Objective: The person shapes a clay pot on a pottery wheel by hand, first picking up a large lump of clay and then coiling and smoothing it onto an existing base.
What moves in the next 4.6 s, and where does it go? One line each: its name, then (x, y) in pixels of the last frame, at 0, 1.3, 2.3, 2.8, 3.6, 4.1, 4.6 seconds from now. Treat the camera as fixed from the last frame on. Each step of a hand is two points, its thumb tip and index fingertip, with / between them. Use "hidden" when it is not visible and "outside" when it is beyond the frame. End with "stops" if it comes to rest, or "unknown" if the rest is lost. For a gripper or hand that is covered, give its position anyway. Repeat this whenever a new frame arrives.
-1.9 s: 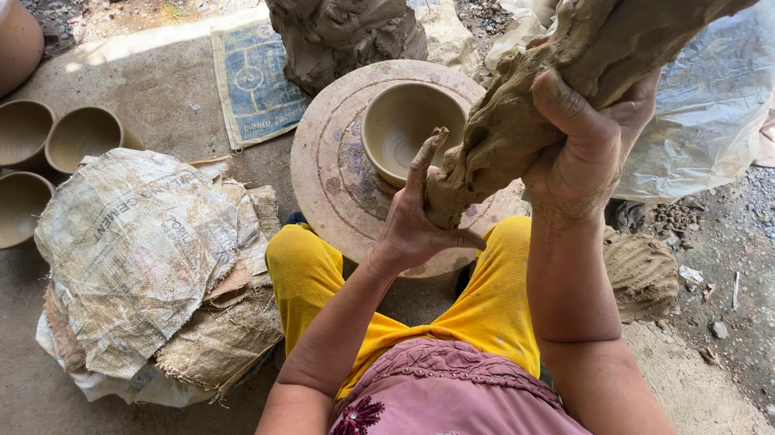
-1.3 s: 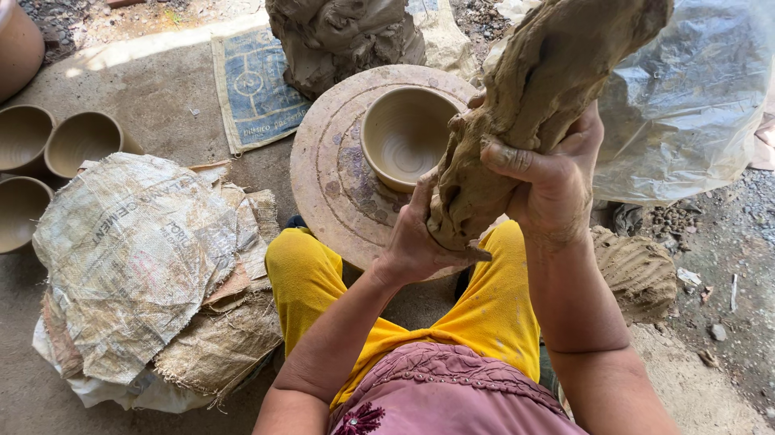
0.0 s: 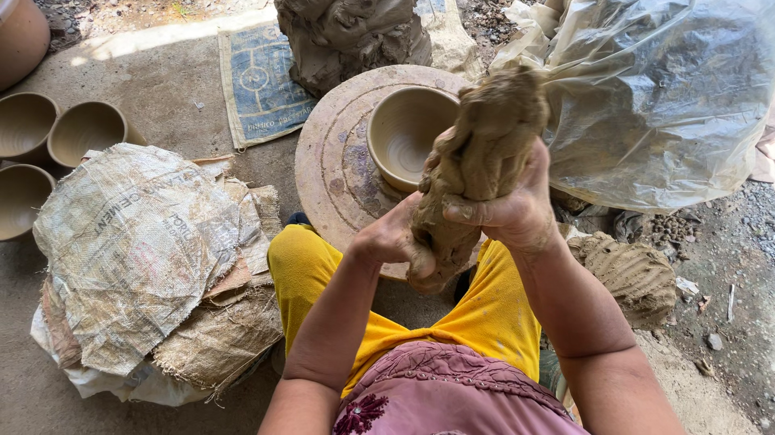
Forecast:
thick clay coil: (478, 169) (461, 176) (492, 134) (521, 116) (535, 142) (532, 161) (521, 155)
round pottery wheel: (351, 175) (351, 175) (351, 175) (351, 175) (351, 175) (351, 175) (408, 148)
left hand: (434, 263)/(471, 191) (464, 259)/(450, 123) (459, 277)/(472, 169) (475, 259)/(472, 166) (398, 178)/(441, 129) (407, 190)/(398, 135) (401, 182)/(402, 170)
right hand: (448, 210)/(459, 128) (438, 198)/(454, 131) (519, 58)/(546, 62) unknown

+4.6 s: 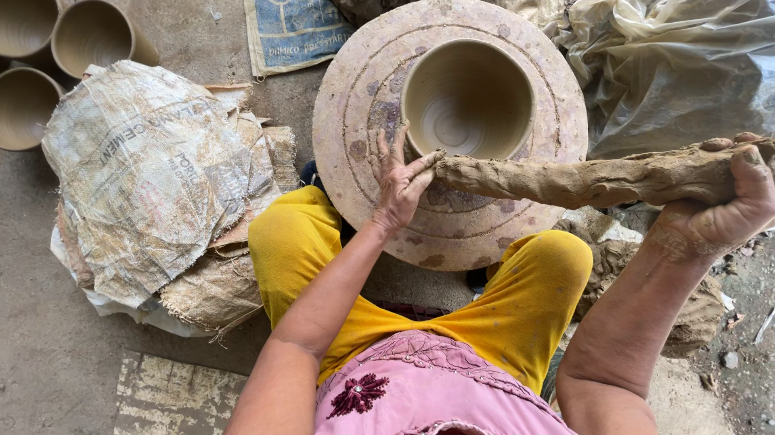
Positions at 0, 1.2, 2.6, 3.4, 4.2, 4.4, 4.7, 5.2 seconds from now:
thick clay coil: (593, 180) (613, 168) (625, 115) (598, 111) (589, 137) (588, 146) (580, 157) (554, 158)
round pottery wheel: (451, 211) (483, 182) (483, 182) (483, 182) (434, 205) (445, 211) (445, 211) (446, 220)
left hand: (433, 175)/(436, 158) (439, 178)/(472, 125) (477, 178)/(517, 117) (488, 162)/(526, 106) (380, 168)/(338, 144) (378, 110)/(337, 93) (464, 202)/(518, 127) (455, 170)/(516, 136)
right hand: (741, 159)/(745, 147) (737, 129)/outside (737, 56)/outside (722, 31)/outside (720, 74)/(772, 61) (703, 98)/(753, 88) (687, 114)/(728, 108) (657, 117)/(694, 111)

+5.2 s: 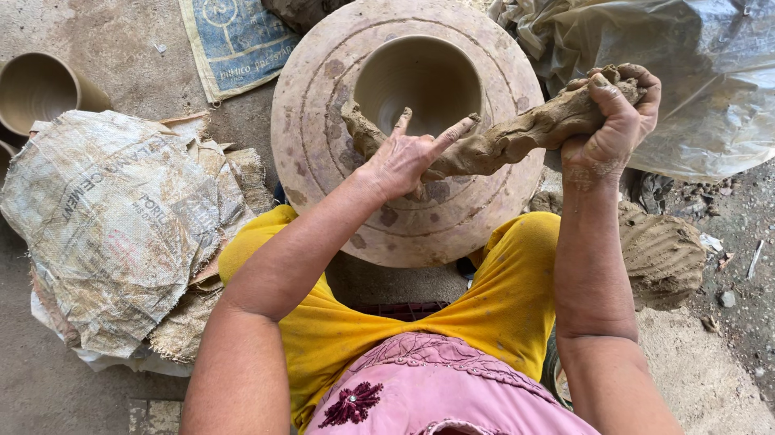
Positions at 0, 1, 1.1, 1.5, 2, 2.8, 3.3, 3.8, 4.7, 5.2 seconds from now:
thick clay coil: (509, 139) (495, 138) (496, 135) (492, 127) (497, 114) (459, 145) (456, 150) (468, 150) stops
round pottery wheel: (412, 217) (413, 219) (411, 218) (425, 218) (368, 187) (409, 203) (401, 203) (413, 218) stops
left hand: (418, 164)/(469, 122) (430, 175)/(470, 112) (434, 186)/(474, 111) (431, 161)/(466, 104) (443, 148)/(468, 96) (354, 175)/(316, 165) (338, 171)/(299, 166) (425, 175)/(467, 112) (423, 167)/(462, 110) (429, 174)/(461, 112)
right hand: (599, 84)/(634, 72) (580, 78)/(609, 66) (576, 75)/(605, 64) (577, 65)/(602, 53) (569, 42)/(589, 27) (566, 46)/(586, 34) (578, 82)/(592, 61) (528, 140)/(538, 113) (512, 147)/(518, 118) (509, 143)/(514, 116)

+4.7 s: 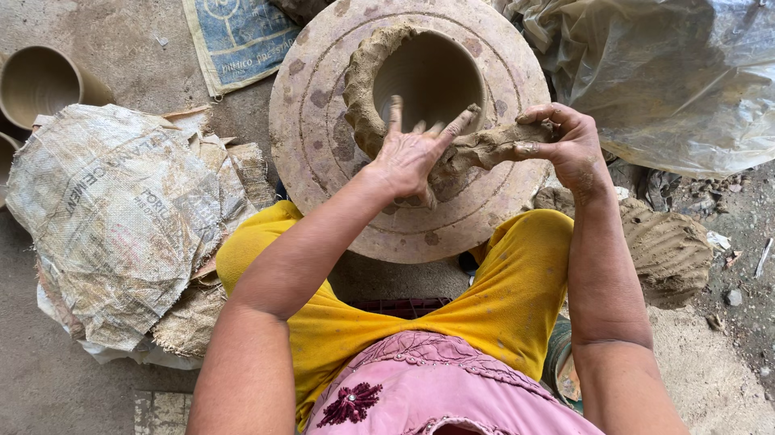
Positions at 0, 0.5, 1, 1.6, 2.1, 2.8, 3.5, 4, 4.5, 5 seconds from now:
thick clay coil: (470, 150) (473, 148) (483, 136) (489, 118) (495, 106) (432, 164) (453, 148) (456, 157) (449, 157) (450, 154)
clay pot base: (426, 85) (428, 88) (422, 89) (420, 89) (419, 91) (427, 100) (413, 97) (426, 96) (421, 93) (418, 92)
round pottery wheel: (414, 220) (419, 220) (432, 216) (368, 190) (376, 195) (410, 206) (412, 219) stops
left hand: (427, 166)/(468, 108) (433, 173)/(466, 110) (441, 161)/(470, 98) (461, 163)/(471, 83) (459, 135)/(481, 72) (335, 179)/(297, 178) (424, 179)/(449, 105) (414, 168)/(454, 119) (404, 154)/(454, 117) (411, 158)/(459, 117)
right hand: (518, 146)/(525, 117) (515, 142)/(520, 114) (515, 120)/(520, 92) (512, 99)/(518, 65) (510, 84)/(515, 59) (515, 97)/(516, 80) (486, 146)/(486, 120) (502, 137)/(510, 111) (473, 204)/(491, 167) (469, 203)/(483, 171)

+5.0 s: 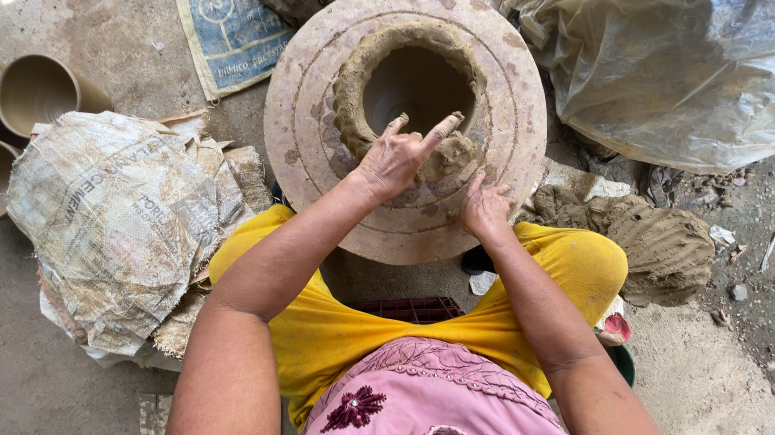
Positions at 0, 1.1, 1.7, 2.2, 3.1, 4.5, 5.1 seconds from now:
thick clay coil: (448, 155) (442, 153) (443, 154) (435, 157) (366, 137) (422, 144) (458, 142)
clay pot base: (417, 93) (417, 92) (414, 94) (412, 94) (410, 96) (408, 63) (421, 94)
round pottery wheel: (412, 215) (412, 212) (411, 214) (407, 213) (418, 216) (409, 187) (420, 205)
left hand: (409, 160)/(456, 118) (417, 174)/(460, 108) (425, 181)/(469, 108) (420, 192)/(471, 88) (429, 174)/(463, 106) (451, 123)/(451, 62) (460, 154)/(442, 141)
right hand: (469, 204)/(484, 171) (483, 181)/(502, 145) (472, 202)/(487, 167) (462, 205)/(472, 194) (472, 192)/(488, 180) (467, 191)/(493, 157) (476, 149)/(478, 144)

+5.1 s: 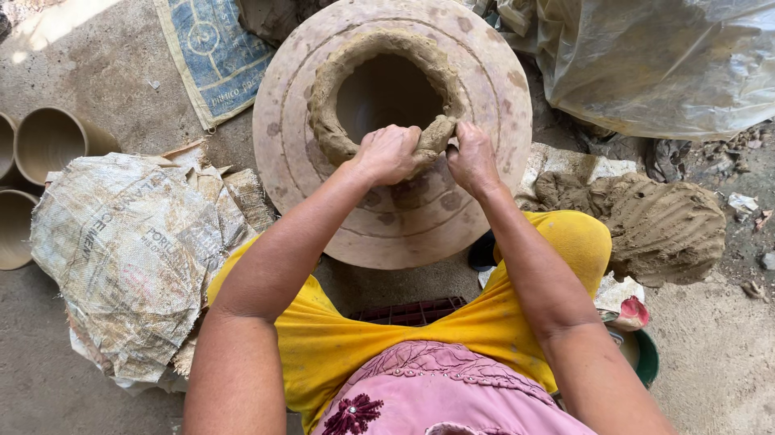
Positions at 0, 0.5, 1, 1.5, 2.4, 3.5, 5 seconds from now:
thick clay coil: (430, 143) (368, 153) (419, 150) (429, 135) (428, 146) (428, 134) (420, 147)
left hand: (432, 155)/(415, 144) (447, 120)/(429, 122) (409, 171)/(401, 127) (414, 145)/(408, 134) (419, 169)/(391, 149) (411, 147)/(396, 148) (396, 157)/(392, 155)
right hand: (454, 146)/(455, 140) (420, 180)/(423, 165) (462, 143)/(469, 118) (462, 135)/(457, 132) (464, 156)/(467, 156) (445, 154)/(455, 133) (424, 185)/(434, 160)

